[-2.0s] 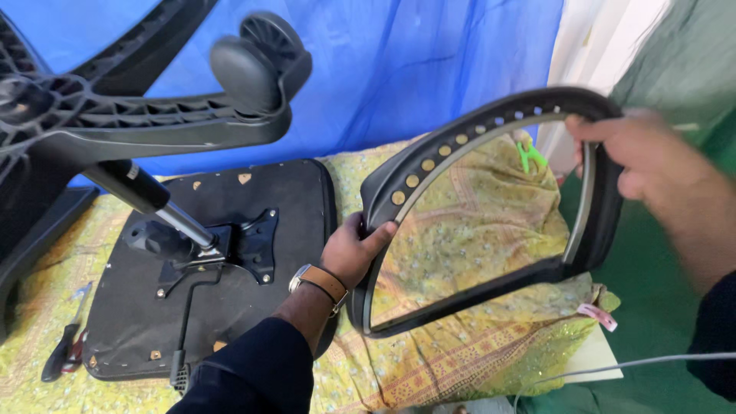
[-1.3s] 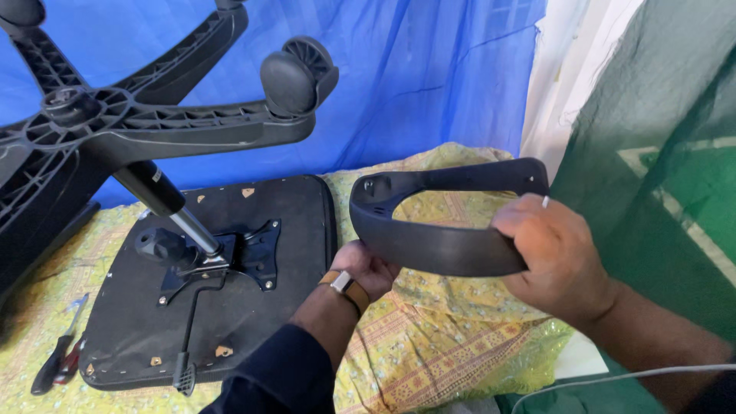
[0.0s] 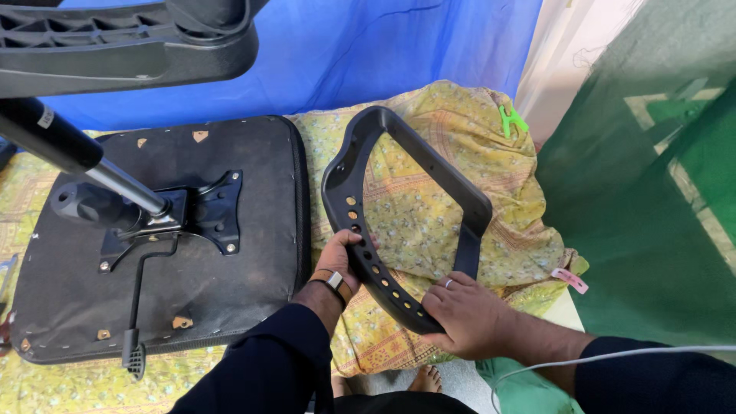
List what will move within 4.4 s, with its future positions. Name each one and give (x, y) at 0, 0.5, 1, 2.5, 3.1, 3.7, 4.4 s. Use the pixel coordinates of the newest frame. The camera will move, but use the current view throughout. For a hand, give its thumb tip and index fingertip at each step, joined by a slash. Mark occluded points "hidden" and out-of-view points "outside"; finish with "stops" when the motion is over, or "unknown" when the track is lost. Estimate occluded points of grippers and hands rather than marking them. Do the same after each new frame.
black loop armrest with a row of holes: (366, 259) (358, 239) (355, 260) hidden hidden hidden hidden
left hand: (357, 237)/(367, 233) (365, 247)/(346, 248) (338, 289)/(333, 278) outside outside outside outside
right hand: (427, 343)/(429, 305) (428, 348)/(433, 314) (381, 310)/(389, 290) outside outside outside outside

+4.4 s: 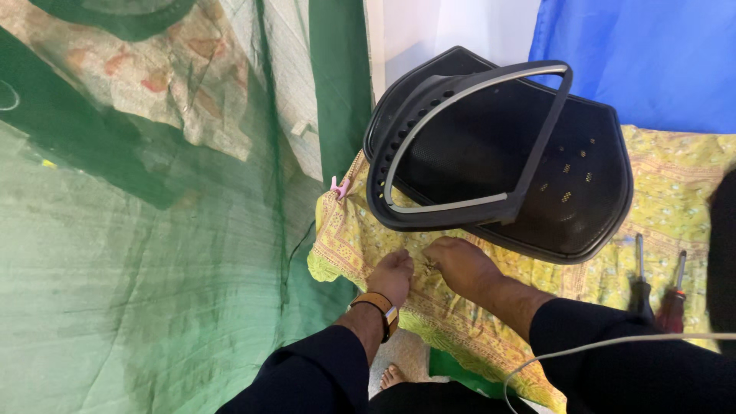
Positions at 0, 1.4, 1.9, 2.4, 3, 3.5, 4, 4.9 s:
red and black screwdriver: (676, 292) (676, 292) (676, 292) (676, 292) (676, 292) (676, 292) (676, 292) (662, 305)
bunch of small screws: hidden hidden hidden (415, 277) (417, 292) (422, 295) (489, 317) (563, 316)
left hand: (410, 262)/(407, 253) (417, 266)/(412, 259) (421, 265)/(416, 258) (408, 254)/(436, 249) (398, 265)/(429, 266) (412, 270)/(431, 273) (499, 289)/(514, 298) (559, 275)/(589, 293)
right hand: (443, 268)/(427, 256) (449, 275)/(442, 271) (460, 258)/(460, 255) (422, 274)/(419, 270) (488, 274)/(489, 268) (555, 278)/(553, 272) (637, 339)/(642, 338) (615, 314)/(606, 327)

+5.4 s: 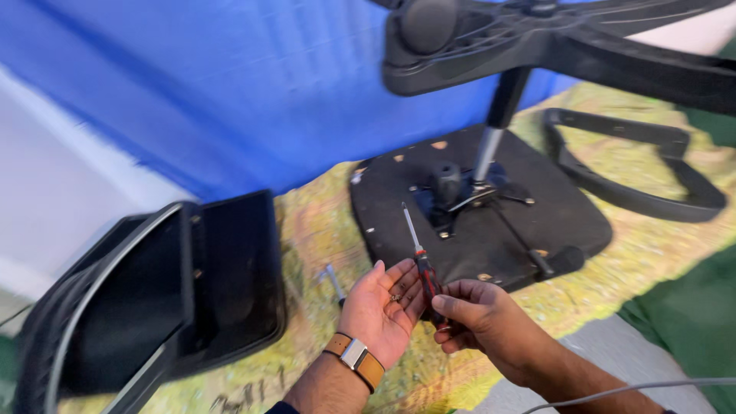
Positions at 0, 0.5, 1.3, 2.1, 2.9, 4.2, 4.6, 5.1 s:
red and black screwdriver: (423, 262) (494, 260) outside outside outside (725, 127) (713, 125) (709, 128)
bunch of small screws: (394, 298) (452, 282) (705, 276) outside outside (564, 184) (573, 176) (586, 165)
left hand: (380, 262)/(414, 262) (462, 256)/(493, 249) (684, 246)/(700, 251) outside (734, 109)/outside (509, 182)/(510, 190) (527, 168)/(511, 178) (544, 188)/(533, 186)
right hand: (439, 297)/(434, 304) (491, 314)/(492, 306) outside outside outside (699, 173)/(688, 169) (686, 170)/(676, 166) (684, 172)/(674, 170)

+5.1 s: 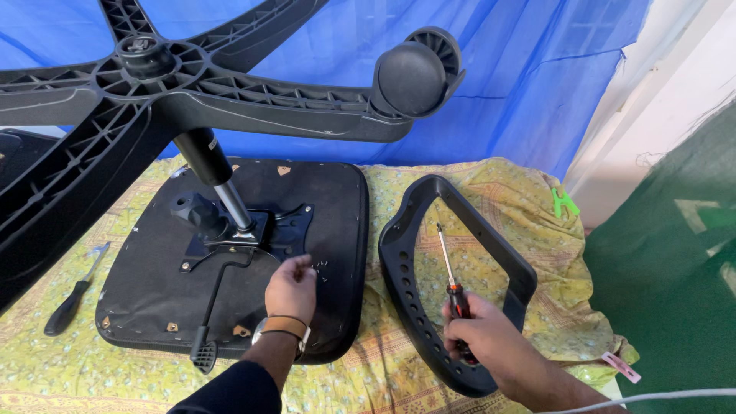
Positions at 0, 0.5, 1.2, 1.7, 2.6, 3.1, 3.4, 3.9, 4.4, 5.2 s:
red and black screwdriver: (455, 291) (460, 293) (461, 284) (459, 284) (458, 286) (468, 288) (486, 295) (488, 309) (493, 312) (498, 293)
single small screw: hidden hidden (313, 238) (327, 195) (297, 77) (385, 136) (427, 305) (454, 325) hidden hidden
left hand: (312, 268)/(310, 259) (322, 280)/(324, 275) (312, 235)/(311, 236) (311, 189)/(327, 190) (273, 105)/(298, 115) (356, 154)/(381, 156) (428, 284)/(432, 287) (451, 324)/(448, 320) (458, 331)/(454, 323) (425, 331)/(439, 349)
right hand: (448, 330)/(448, 319) (451, 331)/(452, 320) (451, 320)/(452, 312) (449, 321)/(453, 314) (450, 325)/(451, 315) (456, 320)/(459, 317) (460, 312)/(453, 314) (462, 324)/(464, 335) (475, 328)/(477, 336) (481, 308)/(482, 313)

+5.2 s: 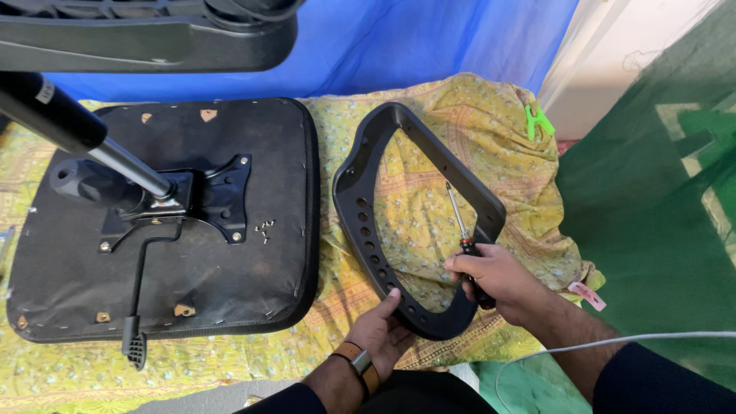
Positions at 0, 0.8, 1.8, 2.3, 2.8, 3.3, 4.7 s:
black loop armrest with a row of holes: (366, 239) (364, 247) (363, 244) (359, 243) (360, 242) (346, 245) (341, 244)
red and black screwdriver: (468, 244) (449, 289) (439, 281) (445, 274) (474, 275) (452, 273) (432, 280)
left hand: (393, 289)/(410, 304) (419, 307)/(403, 303) (424, 310)/(405, 303) (429, 309)/(403, 300) (417, 304)/(397, 297) (377, 293)/(371, 290) (387, 300)/(378, 298)
right hand: (450, 262)/(452, 267) (445, 312)/(450, 310) (443, 315)/(454, 306) (452, 300)/(454, 296) (492, 285)/(495, 260) (469, 280)/(472, 251) (440, 281)/(441, 256)

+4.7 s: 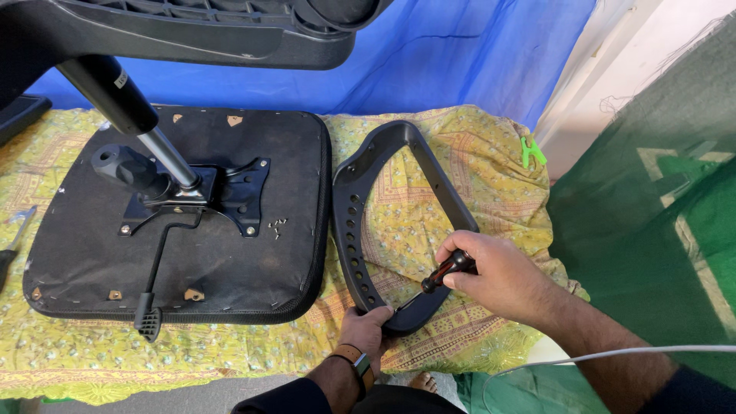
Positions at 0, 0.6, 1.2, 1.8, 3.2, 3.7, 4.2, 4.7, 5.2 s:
red and black screwdriver: (434, 281) (433, 281) (439, 280) (439, 282) (415, 279) (412, 279) (412, 281) (412, 286) (410, 293)
right hand: (441, 281)/(443, 259) (441, 282)/(440, 259) (450, 276)/(457, 260) (449, 276)/(456, 260) (419, 272)/(416, 251) (418, 272)/(411, 251) (419, 278)/(418, 256) (414, 281)/(430, 262) (406, 292)/(429, 274)

